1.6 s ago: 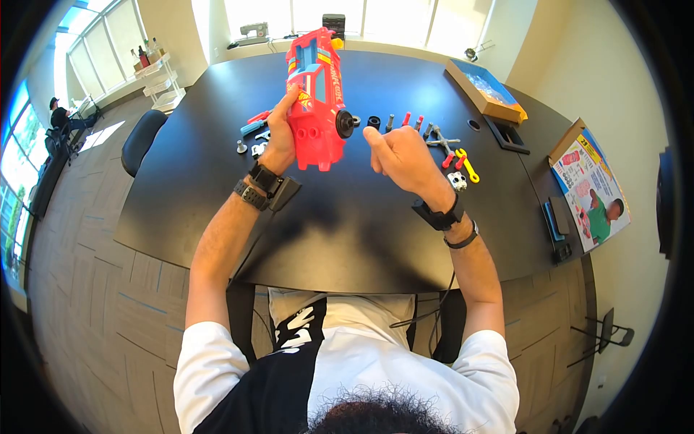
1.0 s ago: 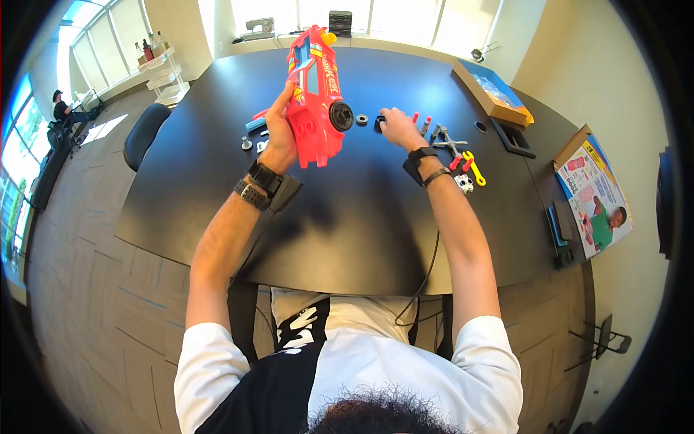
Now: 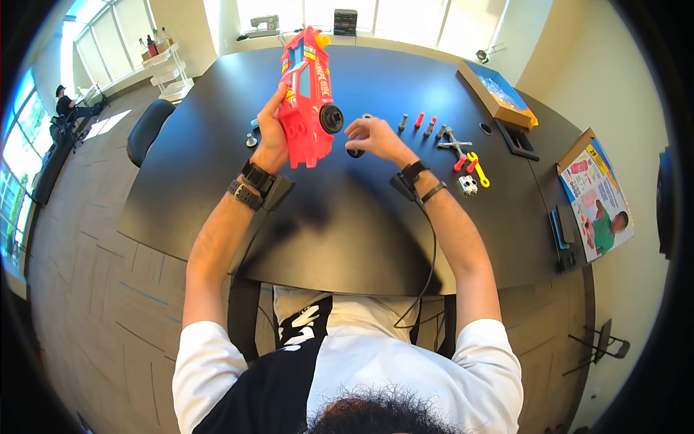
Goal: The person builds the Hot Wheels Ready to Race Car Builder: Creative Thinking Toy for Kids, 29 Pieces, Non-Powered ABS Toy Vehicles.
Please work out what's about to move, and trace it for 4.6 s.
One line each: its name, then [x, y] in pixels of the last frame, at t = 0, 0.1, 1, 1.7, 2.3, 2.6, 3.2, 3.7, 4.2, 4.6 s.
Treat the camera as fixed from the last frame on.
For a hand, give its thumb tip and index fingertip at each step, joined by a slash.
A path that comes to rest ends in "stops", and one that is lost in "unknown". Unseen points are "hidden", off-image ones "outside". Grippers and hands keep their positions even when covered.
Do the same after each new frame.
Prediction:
red and yellow toy car: [307, 98] [308, 97] [329, 106] [318, 104] [308, 106] [307, 108] [322, 109] [326, 109] [325, 110] [321, 106]
black toy wheel: [356, 150] [357, 143] [352, 53] [338, 45] [329, 50] [325, 52] [346, 49] [350, 51] [351, 55] [346, 49]
gray ring hubcap: [367, 116] [367, 116] [367, 116] [367, 116] [365, 122] [372, 109] [350, 46] [354, 50] [353, 54] [348, 49]
left hand: [280, 80]/[307, 79] [282, 81]/[309, 80] [305, 87]/[332, 87] [292, 85]/[320, 82] [283, 88]/[310, 88] [280, 90]/[308, 90] [294, 88]/[322, 87] [298, 87]/[329, 87] [301, 90]/[327, 89] [294, 86]/[322, 88]
right hand: [349, 145]/[349, 133] [352, 134]/[351, 123] [353, 59]/[356, 44] [386, 64]/[385, 63] [364, 123]/[365, 119] [363, 112]/[366, 106] [348, 50]/[358, 37] [355, 57]/[356, 38] [357, 62]/[356, 41] [389, 57]/[382, 77]

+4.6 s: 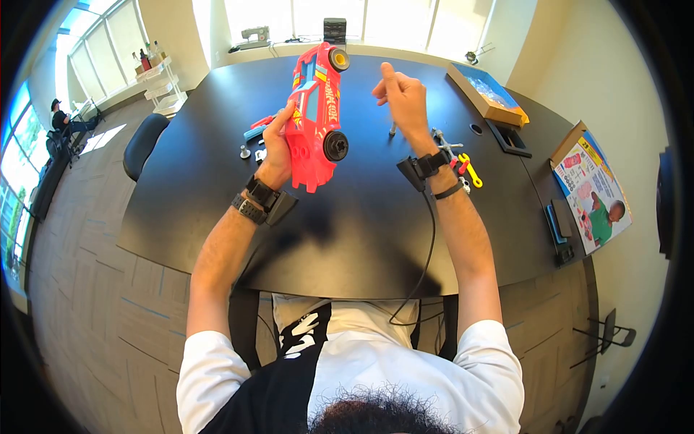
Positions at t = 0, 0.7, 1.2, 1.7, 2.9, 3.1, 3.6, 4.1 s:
red and yellow toy car: [317, 115] [313, 119] [315, 119] [323, 120] [325, 122] [331, 124] [337, 123] [335, 115]
black toy wheel: [338, 59] [335, 65] [336, 64] [349, 66] [354, 70] [364, 77] [373, 80] [363, 65]
gray ring hubcap: [340, 59] [337, 65] [338, 64] [352, 66] [357, 70] [367, 77] hidden hidden
gray toy bolt: [393, 130] [389, 129] [371, 77] [358, 62] [361, 69] [372, 75] [369, 69] [367, 64]
left hand: [290, 97]/[317, 97] [287, 99]/[311, 100] [290, 100]/[315, 100] [299, 100]/[325, 103] [306, 103]/[331, 106] [313, 104]/[334, 107] [328, 107]/[337, 105] [329, 100]/[329, 97]
right hand: [380, 65]/[374, 84] [394, 132]/[391, 132] [371, 62]/[376, 65] [367, 59]/[370, 59] [379, 88]/[372, 69] [372, 79]/[377, 69] [374, 78]/[382, 82] [356, 136]/[351, 134]

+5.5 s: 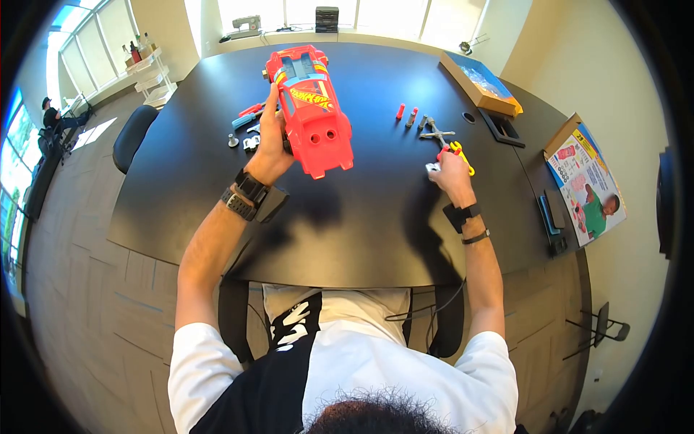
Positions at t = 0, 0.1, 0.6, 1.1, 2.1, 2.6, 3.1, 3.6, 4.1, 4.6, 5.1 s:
red and yellow toy car: [311, 109] [311, 107] [313, 107] [317, 111] [309, 110] [311, 108] [313, 108] [317, 108] [320, 109] [324, 109] [325, 116]
chrome engine piece with two holes: [433, 170] [411, 155] [332, 133] [334, 139] [324, 136] [323, 138] [325, 141] [326, 142] [324, 144] [328, 143] [334, 144]
red toy bolt: [442, 153] [442, 153] [442, 153] [442, 153] [366, 127] [321, 144] [323, 145] hidden hidden hidden [327, 145]
left hand: [271, 82]/[318, 89] [271, 80]/[317, 87] [319, 104]/[327, 98] [323, 116]/[326, 101] [314, 111]/[316, 98] [322, 115]/[321, 96] [325, 118]/[322, 98] [331, 124]/[325, 97] [329, 122]/[325, 99] [332, 120]/[331, 102] [323, 116]/[332, 111]
right hand: [433, 169]/[441, 163] [409, 158]/[422, 151] [327, 145]/[345, 126] [347, 136]/[362, 120] [370, 128]/[365, 113] [329, 144]/[338, 133] [320, 160]/[337, 134] [329, 152]/[341, 139] [325, 153]/[337, 138] [331, 152]/[345, 144] [369, 115]/[384, 133]

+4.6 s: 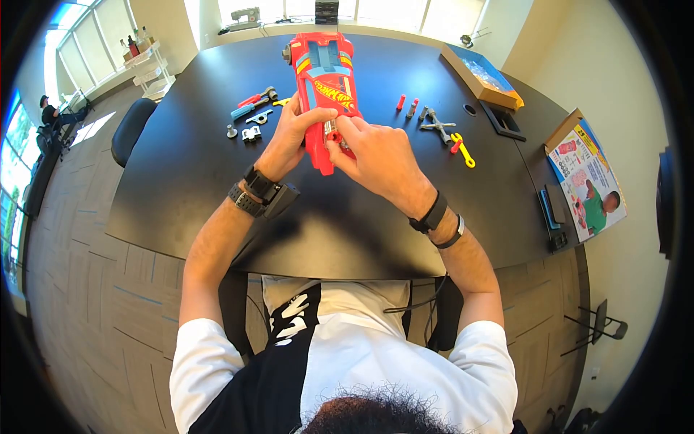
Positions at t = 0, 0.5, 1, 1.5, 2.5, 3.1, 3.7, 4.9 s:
red and yellow toy car: [326, 98] [327, 105] [324, 110] [316, 115] [312, 116] [309, 116] [316, 118] [324, 118]
chrome engine piece with two holes: [332, 130] [336, 132] [333, 139] [328, 142] [325, 143] [323, 142] [326, 149] [331, 151]
red toy bolt: hidden [330, 134] [323, 140] [321, 146] [315, 148] [315, 144] [317, 153] [321, 152]
red toy bolt: [455, 146] [455, 146] [414, 139] [367, 133] [327, 146] [327, 142] hidden [335, 151]
left hand: [335, 108]/[333, 91] [326, 105]/[334, 100] [318, 112]/[329, 101] [317, 119]/[319, 101] [312, 121]/[314, 103] [312, 120]/[311, 103] [321, 128]/[318, 108] [316, 123]/[326, 108]
right hand: [333, 141]/[347, 133] [372, 105]/[387, 122] [455, 141]/[462, 141] [373, 144]/[380, 134] [344, 165]/[352, 139] [339, 152]/[347, 138] [334, 149]/[350, 152] [351, 113]/[336, 123]

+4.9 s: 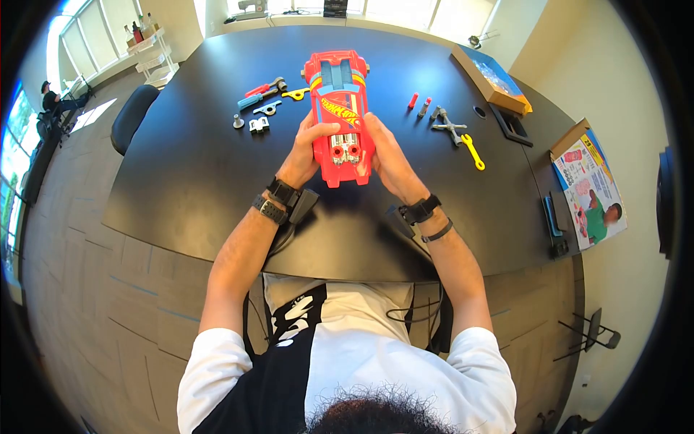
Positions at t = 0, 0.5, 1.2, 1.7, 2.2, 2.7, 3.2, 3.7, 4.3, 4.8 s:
red and yellow toy car: [339, 114] [379, 110] [375, 115] [373, 116] [366, 119] [362, 118] [362, 115] stops
black toy wheel: [365, 68] hidden hidden hidden hidden [392, 77] [395, 72] [395, 71] hidden hidden
chrome engine piece with two holes: [345, 149] [376, 135] [374, 143] [371, 145] [366, 149] [362, 149] [363, 149] [363, 151] [365, 149] [367, 147]
red toy bolt: [337, 151] [371, 134] [367, 142] [364, 146] [358, 151] [355, 152] [356, 153] [356, 155] [358, 152] [359, 150]
red toy bolt: [354, 151] [382, 139] [380, 143] [378, 147] [373, 150] stops
chrome twin-pipe engine piece: [258, 125] [258, 125] [267, 128] [276, 130] [336, 80] [365, 79] [367, 75] [366, 76] [370, 74] [372, 76]
left hand: [332, 118]/[342, 103] [281, 88]/[278, 89] [267, 129]/[255, 122] [274, 134]/[265, 119] [336, 77]/[319, 72] [372, 78]/[345, 70] [369, 70]/[356, 65] [373, 75]/[366, 64] [294, 40]/[299, 54] [232, 67]/[227, 73]
right hand: [369, 110]/[352, 119] [403, 113]/[384, 113] [396, 117]/[381, 117] [393, 119]/[378, 119] [383, 121]/[373, 123] [380, 121]/[371, 119] [385, 118]/[373, 115] [382, 120]/[369, 115] [388, 119]/[372, 114] [390, 118]/[374, 115]

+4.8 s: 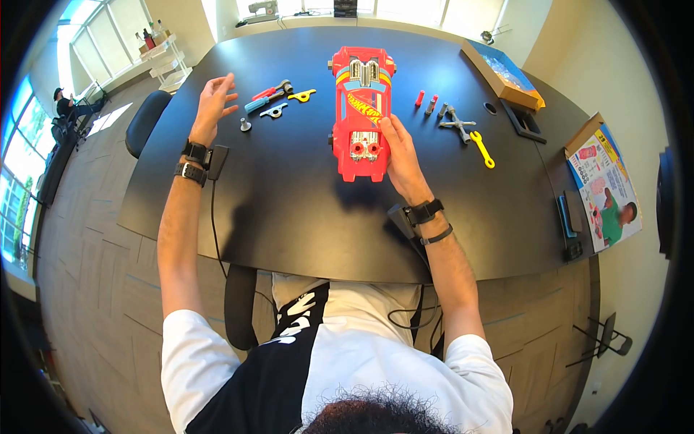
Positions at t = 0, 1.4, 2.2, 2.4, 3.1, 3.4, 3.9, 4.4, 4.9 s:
black toy wheel: hidden hidden hidden hidden [321, 61] [314, 72] [336, 75] [336, 74] [325, 73]
gray wide-head toy bolt: [245, 125] [256, 83] [245, 118] [243, 122] stops
gray spoiler piece with ring: [274, 111] [274, 111] [274, 111] [274, 111] [274, 111] [274, 111] [280, 107] [283, 74] [348, 66]
left hand: [233, 72]/[230, 77] [284, 70]/[279, 72] [250, 119]/[245, 113] [249, 122]/[242, 115] [343, 90]/[352, 70] [349, 90]/[342, 78] [282, 107]/[278, 101] [287, 81]/[279, 74] [348, 71]/[347, 60]
right hand: [386, 115]/[371, 112] [383, 116]/[369, 113] [384, 116]/[370, 113] [384, 116]/[369, 114] [397, 108]/[358, 118] [364, 130]/[361, 121] [382, 126]/[365, 130] [386, 126]/[370, 128] [378, 131]/[364, 131]

